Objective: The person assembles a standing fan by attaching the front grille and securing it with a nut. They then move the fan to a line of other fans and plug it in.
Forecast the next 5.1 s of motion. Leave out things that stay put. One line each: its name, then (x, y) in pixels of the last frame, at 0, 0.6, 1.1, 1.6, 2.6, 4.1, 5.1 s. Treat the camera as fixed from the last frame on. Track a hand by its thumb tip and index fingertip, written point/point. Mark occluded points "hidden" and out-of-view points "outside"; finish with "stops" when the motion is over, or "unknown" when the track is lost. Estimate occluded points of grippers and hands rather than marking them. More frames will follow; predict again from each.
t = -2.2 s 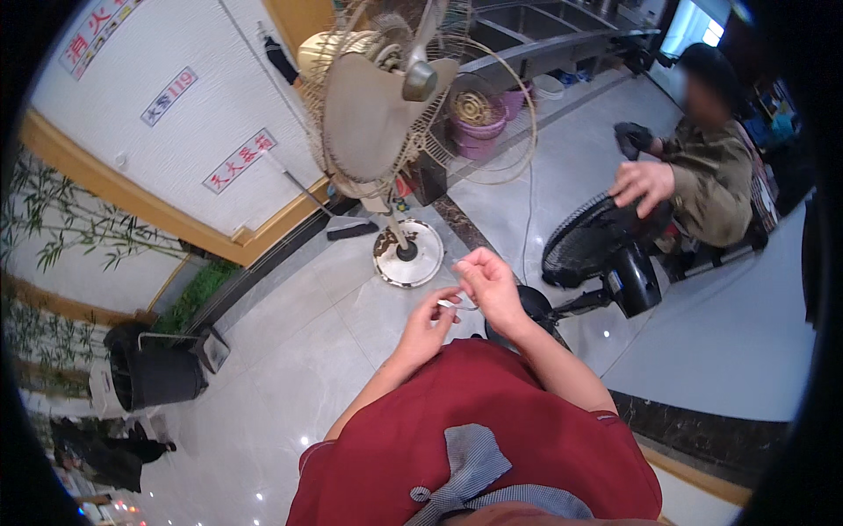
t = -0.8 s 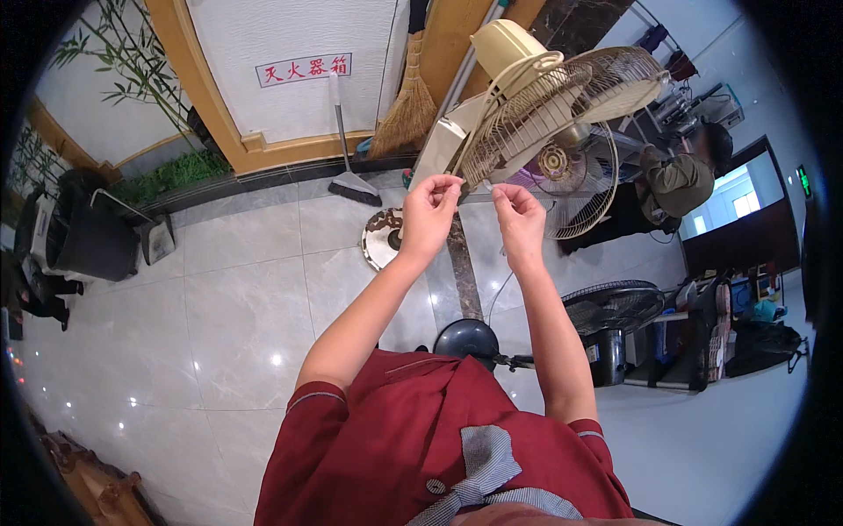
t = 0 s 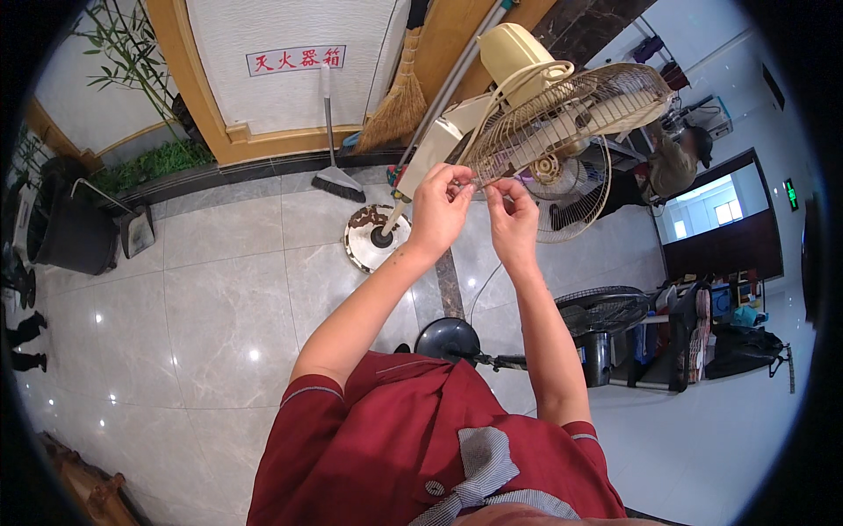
black pedestal fan: (590, 335) (590, 335) (590, 335) (590, 335) (590, 335) (590, 335) (572, 335)
small clear plastic strip: (478, 183) (475, 190) (471, 205) (475, 202) (477, 202) (485, 186) (485, 186)
left hand: (473, 186)/(472, 177) (462, 181)/(458, 181) (457, 210)/(453, 211) (450, 212)/(446, 212) (462, 187)/(459, 190) (358, 211)/(361, 209) (331, 332)/(332, 332)
right hand: (490, 189)/(490, 187) (487, 200)/(483, 194) (465, 210)/(464, 211) (471, 203)/(468, 203) (464, 204)/(463, 202) (489, 301)/(480, 301) (534, 354)/(541, 356)

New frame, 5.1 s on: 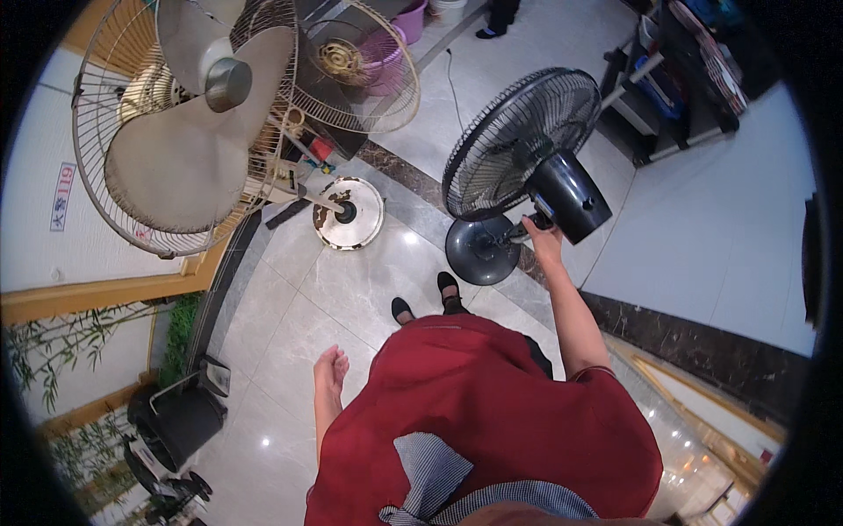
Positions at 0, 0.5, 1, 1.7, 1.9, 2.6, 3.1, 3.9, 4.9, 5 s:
black pedestal fan: (537, 178) (548, 212) (636, 349) (647, 508) (632, 522) (590, 480) outside (327, 525) (288, 525) outside
black power cord with plug: (456, 103) (456, 103) (382, 258) (455, 388) (470, 386) (302, 416) outside outside outside outside
left hand: (332, 350)/(336, 347) (340, 393)/(342, 389) (451, 320)/(455, 320) (529, 409)/(526, 411) (468, 354)/(468, 361) (175, 443)/(172, 441) outside outside outside outside
right hand: (525, 219)/(540, 211) (534, 244)/(537, 241) (610, 378)/(637, 366) outside outside (580, 473)/(591, 468) (502, 523)/(509, 516) (372, 489)/(361, 480) (333, 496)/(320, 479) (341, 499)/(322, 482)

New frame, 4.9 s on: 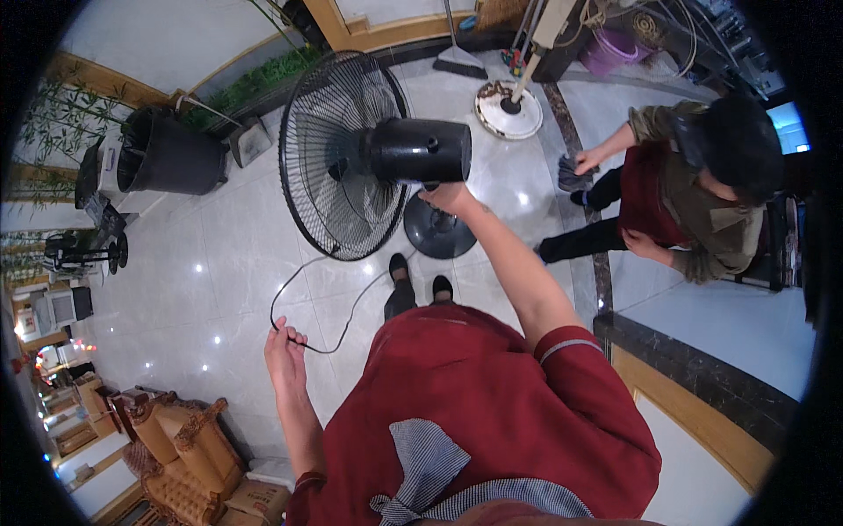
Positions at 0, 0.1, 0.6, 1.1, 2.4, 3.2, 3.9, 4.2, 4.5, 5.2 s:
black power cord with plug: (314, 348) (314, 351) (321, 353) (302, 336) (303, 352) (305, 346) (303, 356) (300, 351) (301, 354) (308, 359)
left hand: (283, 327)/(283, 318) (283, 329)/(284, 320) (294, 327)/(295, 318) (275, 311)/(277, 305) (267, 338)/(266, 333) (284, 330)/(280, 330) (273, 338)/(277, 337) (271, 336)/(274, 334) (266, 345)/(269, 344) (270, 360)/(272, 359)
right hand: (422, 199)/(427, 175) (429, 205)/(434, 175) (514, 337)/(514, 332) (482, 350)/(480, 346) (484, 348)/(481, 345) (488, 353)/(490, 356) (474, 255)/(477, 248) (478, 201)/(495, 177) (454, 171)/(470, 147) (443, 169)/(446, 155)

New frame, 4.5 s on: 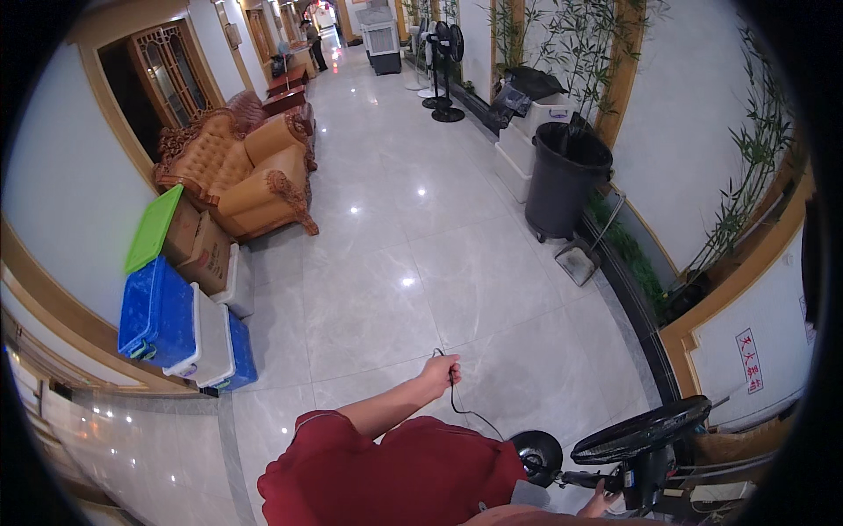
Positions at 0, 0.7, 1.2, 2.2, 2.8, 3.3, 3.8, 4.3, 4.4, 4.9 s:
black pedestal fan: (632, 455) (635, 453) (631, 446) (608, 391) (606, 377) (570, 291) (523, 181) (487, 127) (484, 118) (471, 98)
black power cord with plug: (453, 397) (449, 406) (444, 395) (400, 362) (391, 326) (385, 265) (378, 223) (372, 165) (365, 152) (371, 132)
left hand: (458, 358)/(458, 361) (441, 362)/(443, 364) (438, 362)/(440, 362) (376, 324)/(377, 320) (372, 291)/(370, 287) (365, 237)/(365, 237) (344, 205)/(344, 204) (344, 154)/(342, 154) (342, 141)/(340, 141) (345, 122)/(341, 124)
right hand: (605, 483)/(622, 487) (605, 474)/(614, 472) (601, 479)/(608, 475) (596, 438)/(603, 435) (590, 435)/(601, 437) (574, 361)/(585, 357) (545, 245)/(555, 243) (507, 180)/(514, 181) (499, 166)/(507, 168) (483, 136)/(487, 140)

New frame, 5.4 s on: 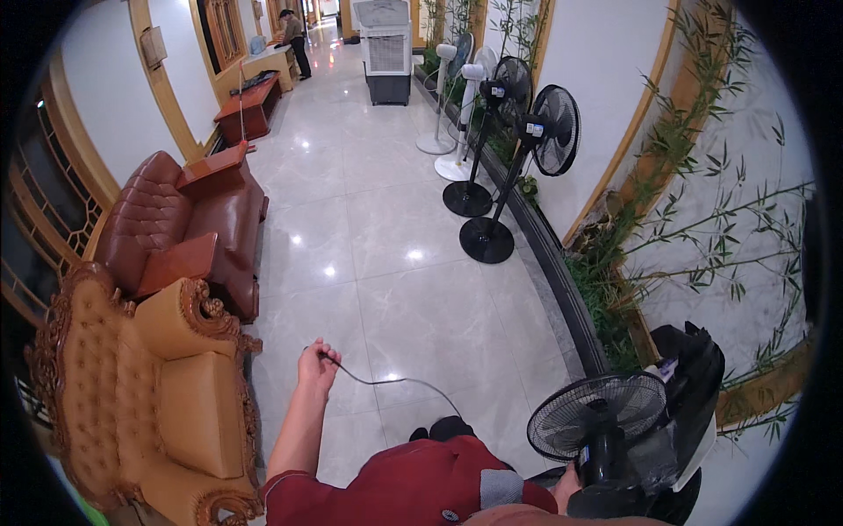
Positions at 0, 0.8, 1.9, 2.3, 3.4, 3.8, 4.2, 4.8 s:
black pedestal fan: (595, 441) (608, 287) (595, 230) (602, 237) (585, 221) stops
black power cord with plug: (375, 383) (408, 256) (473, 176) (491, 179) (467, 188) (470, 197) (504, 184) (545, 182)
left hand: (321, 345)/(319, 340) (372, 223)/(369, 221) (472, 147)/(472, 147) (496, 160)/(497, 162) (469, 157)/(470, 156) (474, 167)/(475, 167) (511, 165)/(515, 170) (533, 169)/(532, 172)
right hand: (572, 461)/(573, 464) (593, 305)/(592, 315) (574, 252)/(582, 260) (575, 255)/(579, 263) (553, 237)/(556, 245) (553, 244)/(558, 249) (546, 260)/(556, 258) (551, 195)/(559, 183)

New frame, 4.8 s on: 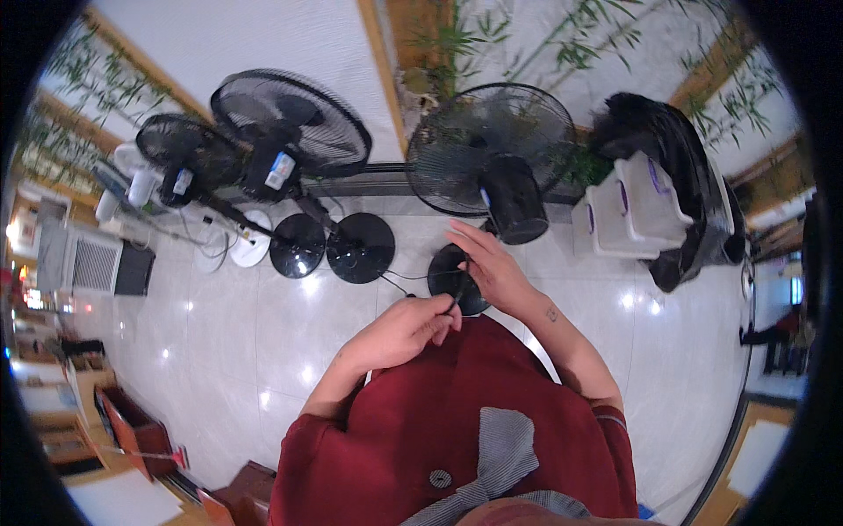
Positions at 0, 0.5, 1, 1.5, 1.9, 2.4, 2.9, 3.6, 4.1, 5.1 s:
black power cord with plug: (461, 287) (495, 184) (480, 232) (447, 224) (513, 254) (508, 274) (488, 280) (523, 279) (549, 262) (460, 220)
left hand: (445, 319)/(451, 324) (361, 220)/(352, 192) (396, 264)/(397, 248) (391, 278)/(393, 266) (375, 286)/(376, 271) (365, 297)/(367, 281) (383, 299)/(385, 284) (476, 202)/(474, 200) (533, 161)/(532, 159) (423, 269)/(430, 259)
right hand: (468, 267)/(455, 241) (558, 186)/(549, 184) (556, 230)/(561, 233) (540, 236)/(545, 238) (511, 261)/(513, 266) (498, 305)/(498, 306) (465, 313)/(466, 313) (509, 335)/(516, 340) (538, 345)/(544, 348) (481, 231)/(483, 229)

